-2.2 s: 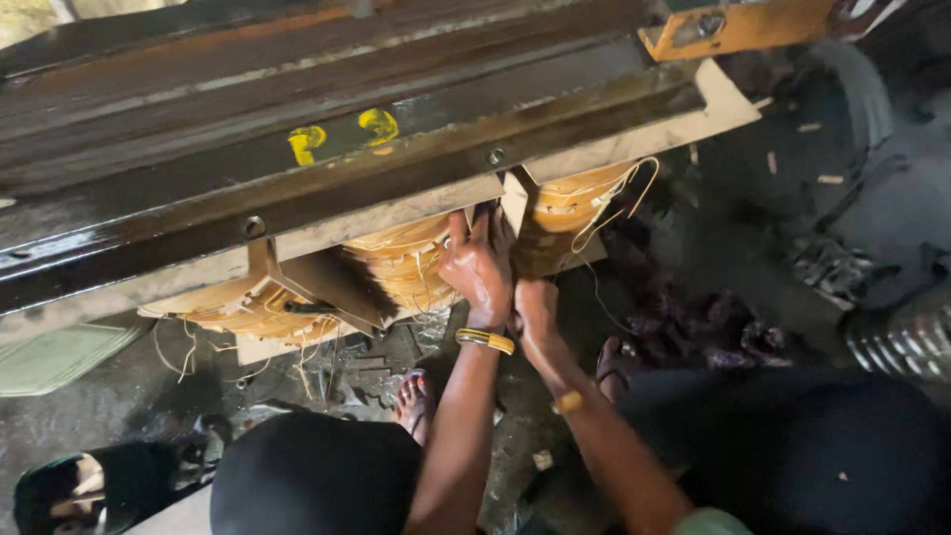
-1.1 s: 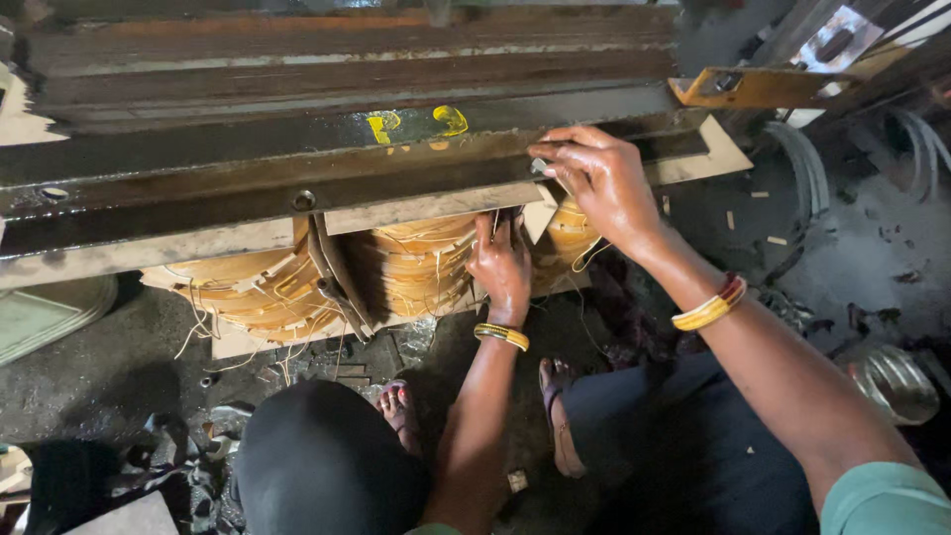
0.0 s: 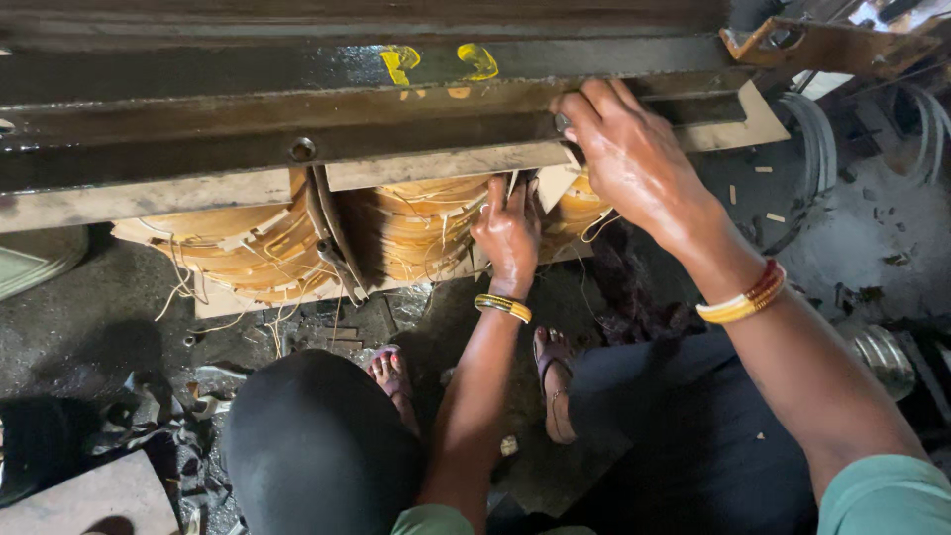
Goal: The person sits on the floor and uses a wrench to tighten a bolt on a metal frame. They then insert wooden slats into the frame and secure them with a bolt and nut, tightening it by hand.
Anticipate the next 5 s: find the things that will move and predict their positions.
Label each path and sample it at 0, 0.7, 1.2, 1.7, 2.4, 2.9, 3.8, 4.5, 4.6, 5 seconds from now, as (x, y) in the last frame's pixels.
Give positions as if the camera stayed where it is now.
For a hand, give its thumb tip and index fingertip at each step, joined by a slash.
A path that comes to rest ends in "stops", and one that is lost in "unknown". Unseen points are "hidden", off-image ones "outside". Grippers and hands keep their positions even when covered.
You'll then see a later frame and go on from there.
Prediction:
steel hex nut: (563, 123) (567, 117) hidden hidden (540, 122) (554, 134) (565, 132) (567, 133) (568, 131) (578, 128)
left hand: (526, 212)/(519, 188) (520, 202)/(520, 186) (517, 197)/(523, 188) (524, 205)/(511, 190) (520, 167)/(515, 155) (535, 187)/(531, 190) (558, 203)/(552, 191) (566, 195)/(561, 195) (566, 192)/(561, 193) (564, 189)/(560, 182)
right hand: (565, 134)/(571, 104) (565, 137)/(570, 104) (552, 135)/(568, 112) (570, 135)/(540, 104) (551, 130)/(535, 100) (563, 140)/(564, 120) (570, 147)/(566, 116) (589, 136)/(566, 108) (587, 137)/(568, 108) (558, 143)/(592, 116)

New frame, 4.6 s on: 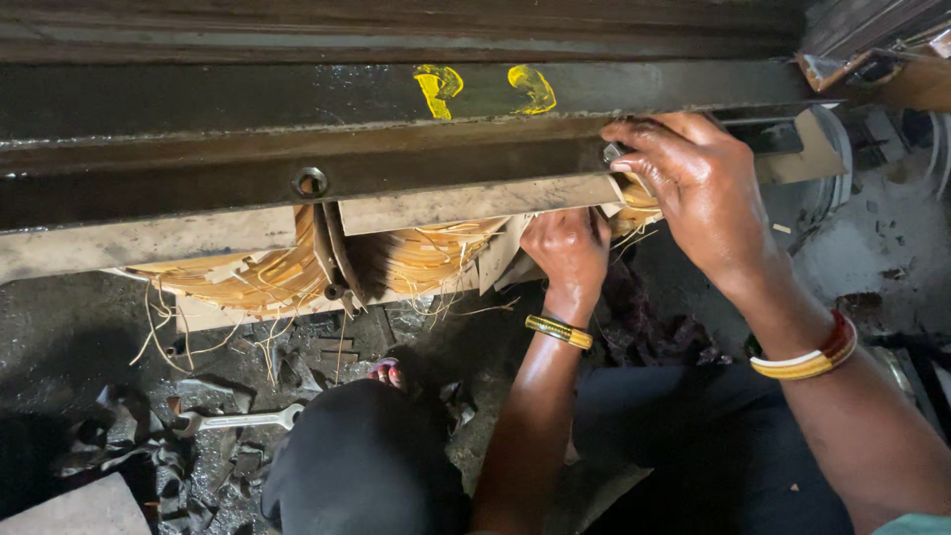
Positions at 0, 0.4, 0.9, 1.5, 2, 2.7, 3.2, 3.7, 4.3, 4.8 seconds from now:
steel hex nut: (612, 153) (621, 147) (613, 153) (614, 157) (639, 142) (662, 138) (662, 134) (649, 140) (620, 148) (623, 147)
right hand: (633, 161)/(616, 128) (597, 163)/(638, 135) (614, 166)/(611, 129) (634, 158)/(605, 136) (641, 147)/(649, 128) (674, 140)/(667, 125) (670, 147)/(671, 120) (655, 149)/(661, 123) (644, 148)/(637, 140) (655, 145)/(625, 122)

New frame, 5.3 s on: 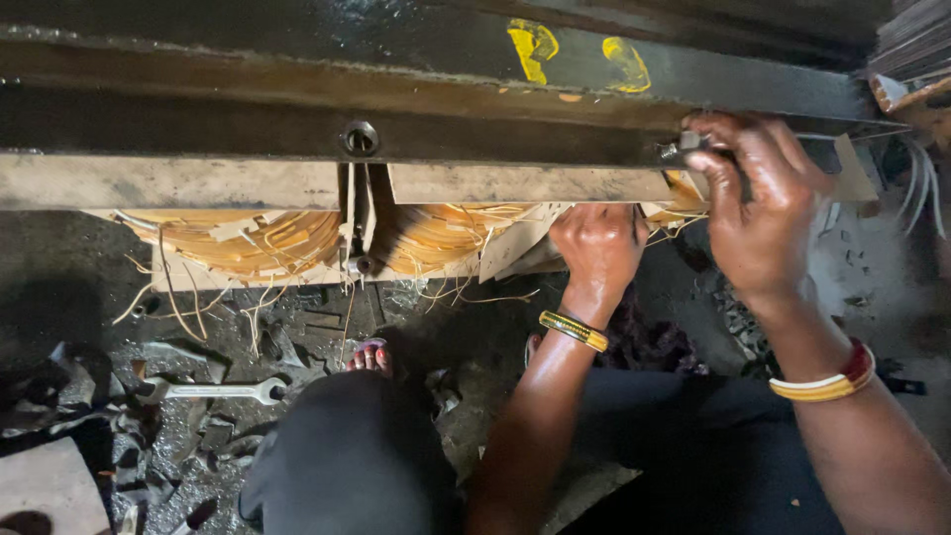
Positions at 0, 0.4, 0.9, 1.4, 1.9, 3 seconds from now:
steel hex nut: (689, 141) (700, 144) (714, 148) (675, 148) (678, 145) hidden
right hand: (713, 151)/(701, 127) (706, 189)/(673, 144) (714, 160)/(714, 129) (701, 154)/(676, 124) (690, 156)/(678, 122) (663, 155)/(711, 149)

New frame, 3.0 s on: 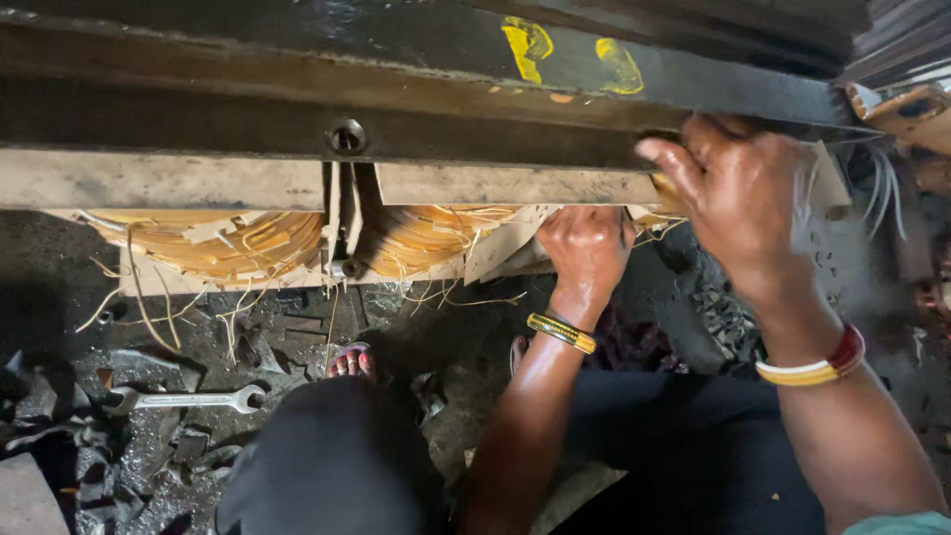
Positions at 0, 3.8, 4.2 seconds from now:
left hand: (615, 215)/(611, 223) (492, 116)/(451, 127) (584, 210)/(587, 185)

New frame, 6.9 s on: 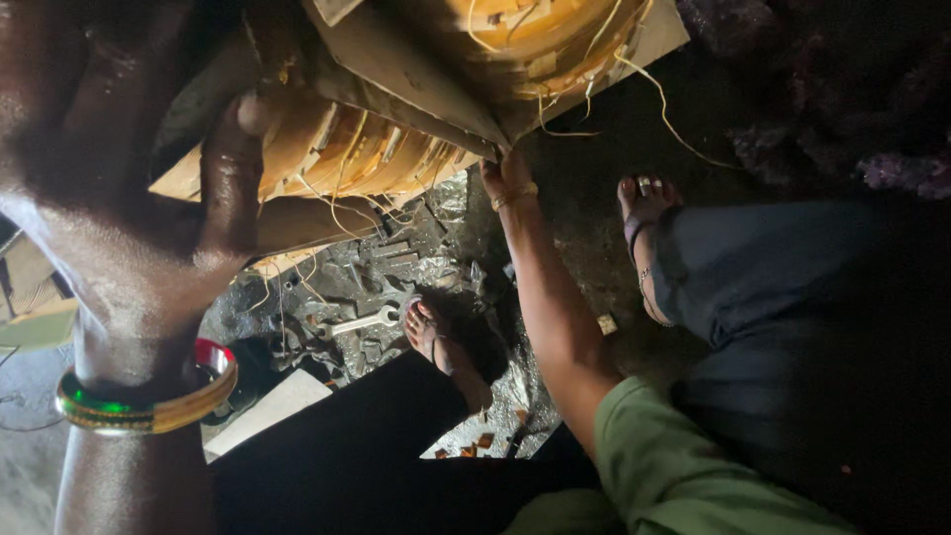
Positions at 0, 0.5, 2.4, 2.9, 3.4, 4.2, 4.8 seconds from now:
long dark tie bolt: (409, 116) (414, 118) hidden hidden hidden (396, 127) (387, 131)
left hand: (215, 160)/(187, 58) (242, 143)/(223, 64) unknown

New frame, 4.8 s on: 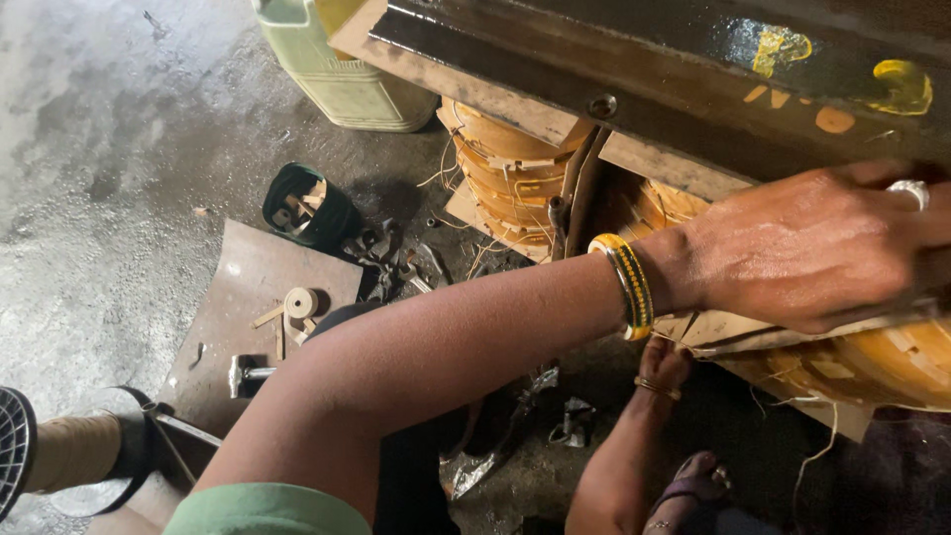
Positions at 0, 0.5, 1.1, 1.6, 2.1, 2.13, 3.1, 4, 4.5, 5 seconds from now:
long dark tie bolt: (750, 334) (768, 337) (791, 340) hidden hidden hidden hidden hidden hidden hidden
long dark tie bolt: (557, 227) (557, 227) (557, 227) (560, 246) (592, 240) stops
left hand: (908, 300)/(916, 268) (859, 315)/(880, 265) (629, 338)/(654, 304) (543, 259)/(563, 251) (568, 251)/(585, 244) (567, 252)/(585, 245) (563, 245)/(579, 234) (573, 252)/(592, 235) (576, 251)/(591, 247) (574, 249)/(591, 244)
right hand: (711, 304)/(711, 282) (717, 301)/(700, 285) (581, 299)/(584, 303) (580, 232)/(604, 228) (603, 226)/(628, 213) (603, 224)/(624, 213) (634, 198)/(637, 196) (636, 192)/(627, 183) (633, 193)/(624, 186) (634, 192)/(631, 180)

